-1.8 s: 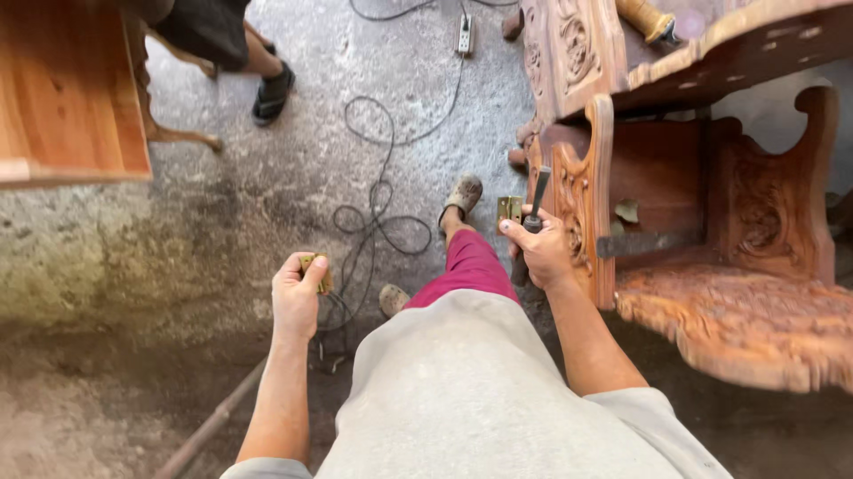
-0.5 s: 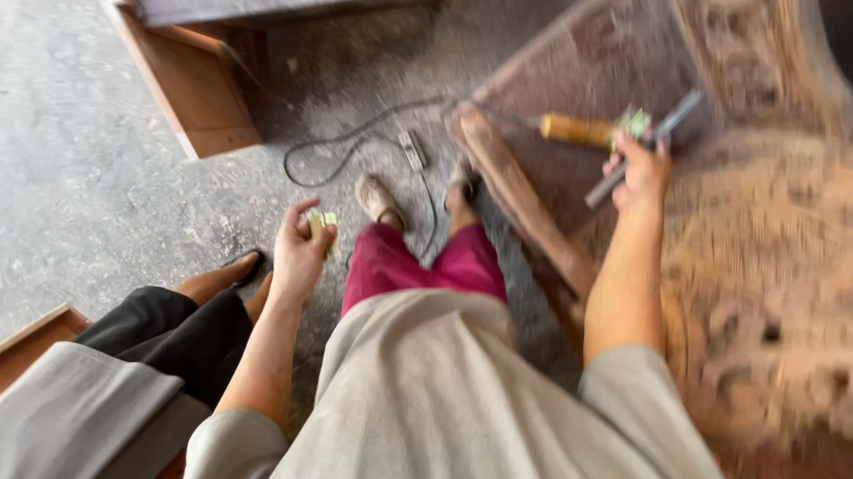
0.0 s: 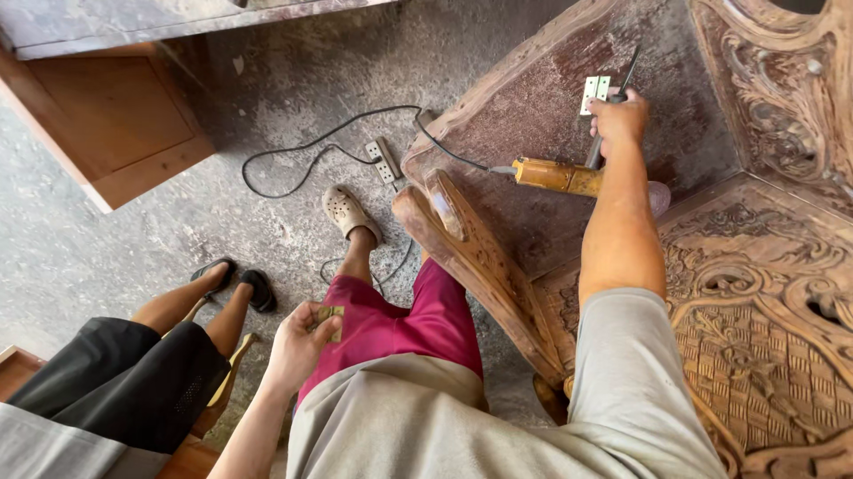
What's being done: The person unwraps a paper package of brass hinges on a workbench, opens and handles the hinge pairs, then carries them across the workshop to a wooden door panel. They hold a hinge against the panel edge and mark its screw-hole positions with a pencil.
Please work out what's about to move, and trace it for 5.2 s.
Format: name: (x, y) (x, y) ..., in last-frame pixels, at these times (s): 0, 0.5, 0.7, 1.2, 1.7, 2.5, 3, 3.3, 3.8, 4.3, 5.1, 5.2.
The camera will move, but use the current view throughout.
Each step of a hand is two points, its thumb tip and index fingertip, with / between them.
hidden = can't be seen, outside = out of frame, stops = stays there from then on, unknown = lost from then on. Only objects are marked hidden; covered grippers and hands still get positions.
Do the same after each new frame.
brass hinge: (329, 322) (335, 306) (317, 278) (265, 191) (126, 204) outside outside stops
dark-handled chisel: (612, 106) (614, 92) (625, 85) (194, 202) outside outside outside outside (70, 148) (164, 195) (374, 90) (376, 83)
wooden door panel: (113, 120) (113, 120) (113, 120) (113, 120) (113, 120) (82, 107) (39, 93) (53, 105) (98, 94) (194, 157) (384, 73) (384, 69)
left hand: (338, 319)/(334, 321) (348, 304)/(343, 309) (311, 277)/(313, 277) (182, 212)/(194, 205) outside outside outside outside outside (47, 166)/(72, 107) (280, 110)/(303, 79) (281, 119)/(297, 92)
right hand: (579, 88)/(599, 73) (590, 74)/(610, 64) (587, 56)/(602, 47) (175, 222)/(171, 183) outside outside outside outside (59, 143)/(77, 143) (163, 197)/(158, 181) (365, 74)/(360, 65) (362, 61)/(363, 62)

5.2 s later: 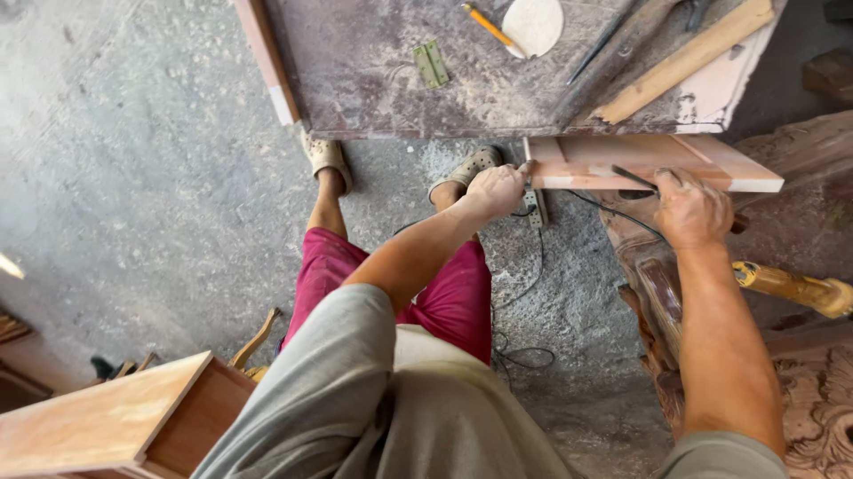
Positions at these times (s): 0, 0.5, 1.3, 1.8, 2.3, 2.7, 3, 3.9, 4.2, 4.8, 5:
dark-handled chisel: (673, 196) (698, 180) (618, 115) (618, 95) stops
wooden door panel: (649, 164) (654, 149) (629, 137) stops
wooden door panel: (267, 60) (267, 60) (267, 60) (267, 60) outside (113, 68) (93, 94) (302, 108) (338, 96) (241, 32) (193, 40)
left hand: (521, 188)/(535, 162) (352, 118)/(358, 115) (255, 25)/outside (217, 100)/(225, 85) (141, 155)/(142, 143) outside outside outside outside outside outside
right hand: (660, 172)/(655, 169) (672, 154)/(705, 134) (620, 79)/(672, 61) (342, 54)/(364, 6) (113, 22)/outside (41, 119)/(47, 60) (16, 269)/(7, 190) (412, 287)/(443, 248) (464, 330)/(489, 262) (370, 212)/(380, 216) (261, 210)/(284, 215)

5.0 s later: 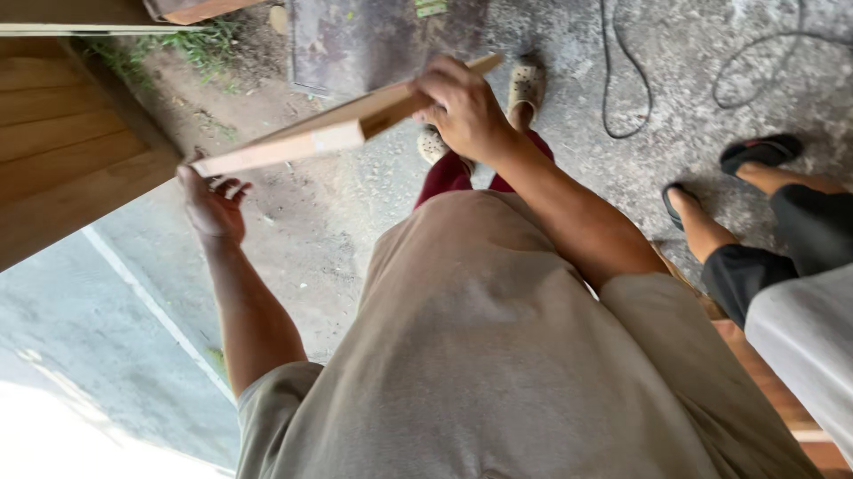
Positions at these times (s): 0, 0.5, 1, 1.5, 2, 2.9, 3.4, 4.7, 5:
brass hinge: (429, 7) (429, 7) (429, 7) (429, 7) (429, 7) (429, 7) (429, 7) outside outside
wooden door panel: (340, 122) (363, 140) (371, 157) (375, 124) (444, 2) (380, 117) (380, 100) (354, 112) (348, 105)
left hand: (180, 161)/(199, 145) (219, 191)/(238, 176) (230, 204)/(253, 182) (232, 185)/(255, 175) (341, 116)/(305, 106) (341, 112)/(326, 109) (353, 68)/(331, 75) (280, 17)/(252, 3) outside
right hand: (407, 108)/(410, 90) (341, 155)/(318, 114) (433, 123)/(425, 46) (398, 121)/(391, 91) outside (383, 26)/(378, 1) outside outside outside

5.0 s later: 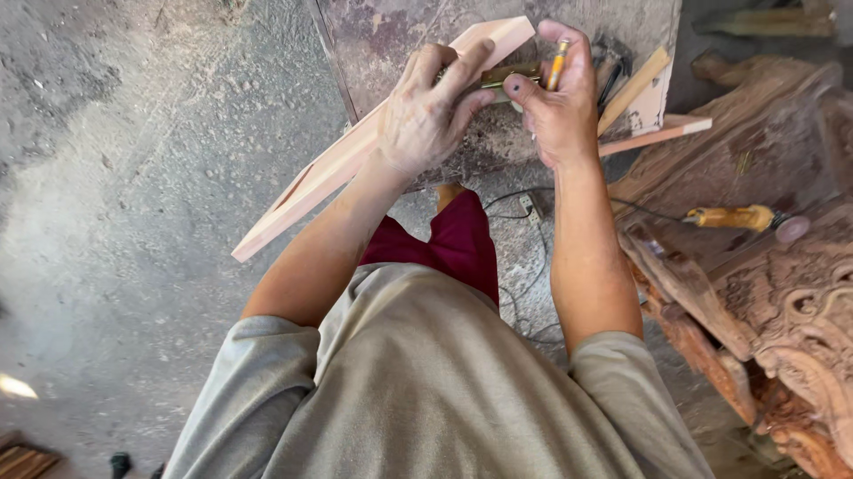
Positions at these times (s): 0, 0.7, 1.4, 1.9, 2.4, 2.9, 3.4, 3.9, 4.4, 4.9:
brass hinge: (508, 77) (508, 55) (501, 50) (510, 54) (511, 55) (512, 54) (517, 49) (525, 52) stops
yellow pencil: (556, 69) (546, 33) (547, 31) (569, 31) (573, 31) (623, 14) outside (617, 11) (598, 17) (596, 12)
left hand: (487, 95)/(486, 44) (495, 96)/(484, 58) (489, 83)/(480, 59) (500, 83)/(492, 64) (496, 87)/(484, 66) (504, 83)/(482, 68) (506, 79)/(487, 74) (510, 82)/(495, 73) stops
right hand: (502, 72)/(540, 20) (475, 55)/outside (485, 55)/outside (520, 33)/(516, 12) (526, 38)/(520, 22) outside outside (571, 24)/(575, 11) (549, 31)/(557, 30) (551, 25)/(555, 18)

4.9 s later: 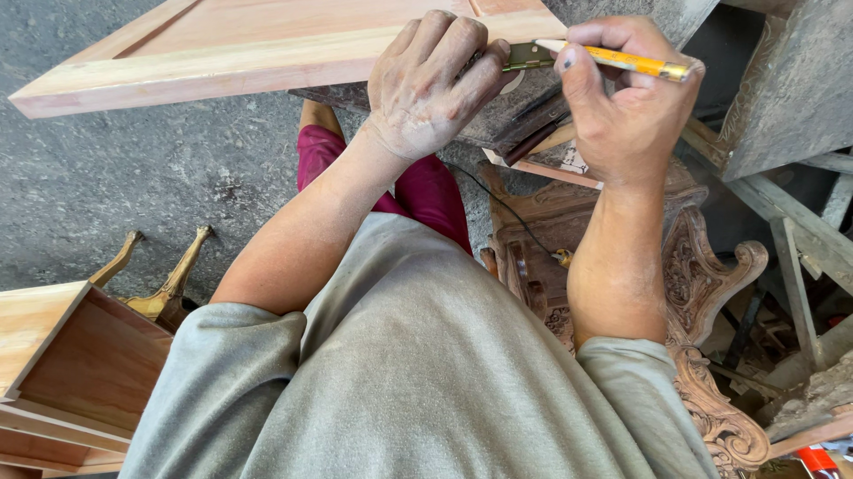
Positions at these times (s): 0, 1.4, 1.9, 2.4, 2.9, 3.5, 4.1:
wooden door panel: (293, 43) (296, 57) (289, 59) (288, 58) (288, 58) (290, 53) (294, 43)
yellow pencil: (614, 59) (604, 82) (600, 80) (601, 77) (603, 76) (615, 69) (626, 83)
left hand: (493, 71)/(492, 51) (495, 86)/(505, 52) (491, 90)/(508, 50) (487, 90)/(506, 47) (490, 90)/(509, 51) (494, 85)/(510, 44) (465, 85)/(473, 67)
right hand: (574, 44)/(580, 37) (558, 64)/(568, 58) (560, 66)/(564, 61) (560, 65)/(564, 58) (564, 66)/(567, 64) (580, 54)/(580, 51) (595, 63)/(599, 52)

